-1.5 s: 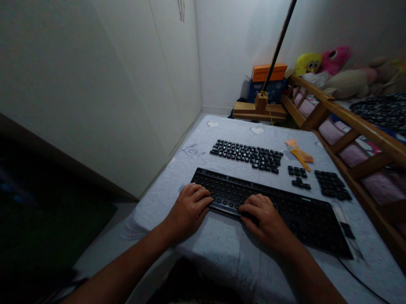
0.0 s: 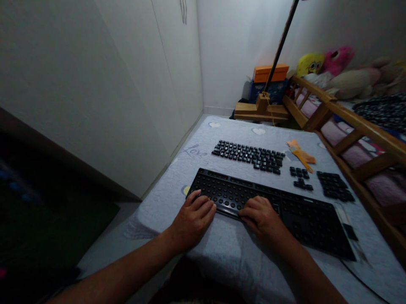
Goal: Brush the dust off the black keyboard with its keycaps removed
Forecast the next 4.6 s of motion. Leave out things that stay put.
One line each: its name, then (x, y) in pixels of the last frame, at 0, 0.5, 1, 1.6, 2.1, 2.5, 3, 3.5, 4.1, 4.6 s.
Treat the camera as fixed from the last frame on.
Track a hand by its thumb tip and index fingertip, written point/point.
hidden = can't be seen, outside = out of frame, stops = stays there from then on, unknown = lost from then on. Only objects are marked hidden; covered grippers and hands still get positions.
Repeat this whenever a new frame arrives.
left hand: (212, 215)/(218, 209) (212, 214)/(217, 209) (211, 214)/(217, 207) (211, 215)/(217, 210) (211, 215)/(217, 209) (210, 215)/(217, 209) (214, 214)/(217, 212) (210, 214)/(217, 208) (210, 207)/(216, 202) (211, 207)/(216, 202)

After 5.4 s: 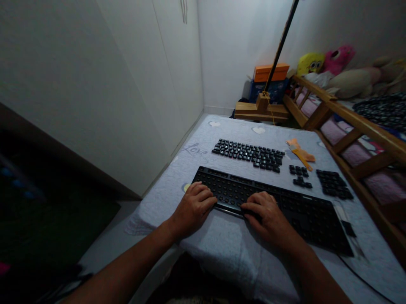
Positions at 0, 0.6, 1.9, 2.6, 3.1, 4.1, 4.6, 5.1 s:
left hand: (214, 204)/(218, 202) (215, 209)/(219, 206) (213, 211)/(218, 207) (211, 212)/(217, 208) (209, 212)/(217, 209) (209, 212)/(218, 207) (209, 207)/(218, 202) (211, 206)/(218, 201)

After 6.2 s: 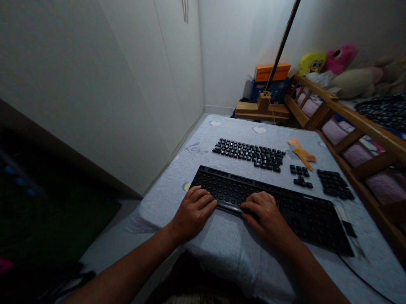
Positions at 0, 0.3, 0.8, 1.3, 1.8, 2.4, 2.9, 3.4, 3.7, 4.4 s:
left hand: (213, 207)/(219, 204) (213, 209)/(218, 206) (212, 209)/(218, 207) (211, 208)/(218, 206) (209, 208)/(218, 203) (205, 205)/(214, 199) (206, 205)/(214, 199) (209, 206)/(215, 204) (210, 206)/(215, 203) (206, 207)/(215, 199)

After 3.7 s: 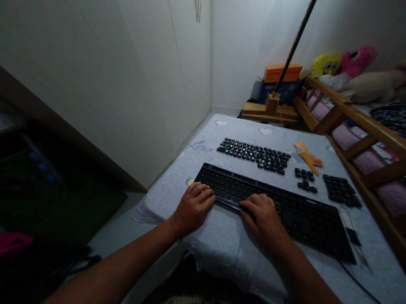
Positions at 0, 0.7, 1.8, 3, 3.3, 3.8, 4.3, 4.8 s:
long black spacebar keycap: (227, 203) (227, 203) (227, 202) (227, 203) (228, 201) (227, 195) (230, 194) (238, 192)
left hand: (212, 202)/(217, 200) (208, 203)/(217, 196) (213, 199)/(218, 194) (215, 197)/(218, 197) (216, 193)/(217, 195) (215, 186)/(219, 186) (210, 196)/(216, 193) (212, 199)/(217, 197)

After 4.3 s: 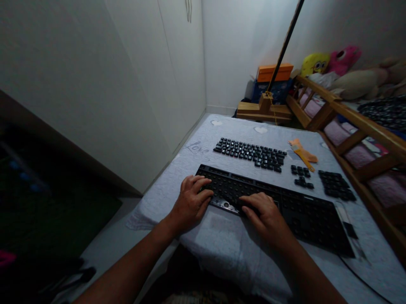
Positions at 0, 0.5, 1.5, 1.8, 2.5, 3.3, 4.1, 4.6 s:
long black spacebar keycap: (228, 194) (237, 193) (243, 199) (243, 199) (240, 204) (241, 208) (243, 211) (241, 212)
left hand: (208, 198)/(214, 195) (210, 201)/(215, 198) (212, 200)/(218, 196) (220, 190)/(221, 184) (226, 192)/(228, 188) (223, 193)/(226, 189) (223, 196)/(228, 193) (221, 199)/(225, 192)
right hand: (245, 206)/(238, 202) (247, 206)/(240, 202) (253, 211)/(241, 204) (253, 213)/(241, 203) (249, 215)/(237, 208) (254, 216)/(240, 205) (254, 215)/(239, 206) (251, 220)/(236, 209)

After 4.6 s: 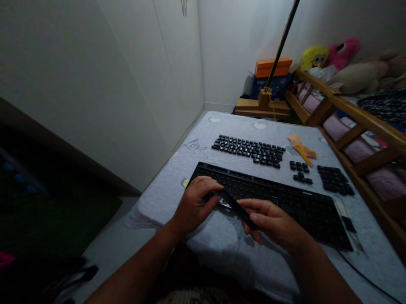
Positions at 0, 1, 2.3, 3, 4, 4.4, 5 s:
long black spacebar keycap: (239, 209) (236, 208) (234, 205) (233, 196) (225, 197) (225, 198) (226, 201)
left hand: (218, 196)/(223, 189) (222, 201)/(223, 192) (215, 195)/(216, 189) (215, 188)/(220, 187) (209, 194)/(215, 192) (211, 195)/(216, 194) (216, 201)/(221, 200)
right hand: (249, 216)/(234, 205) (245, 217)/(231, 211) (250, 211)/(238, 209) (250, 202)/(248, 194) (242, 203)/(238, 200) (241, 202)/(237, 202) (240, 205)/(235, 205)

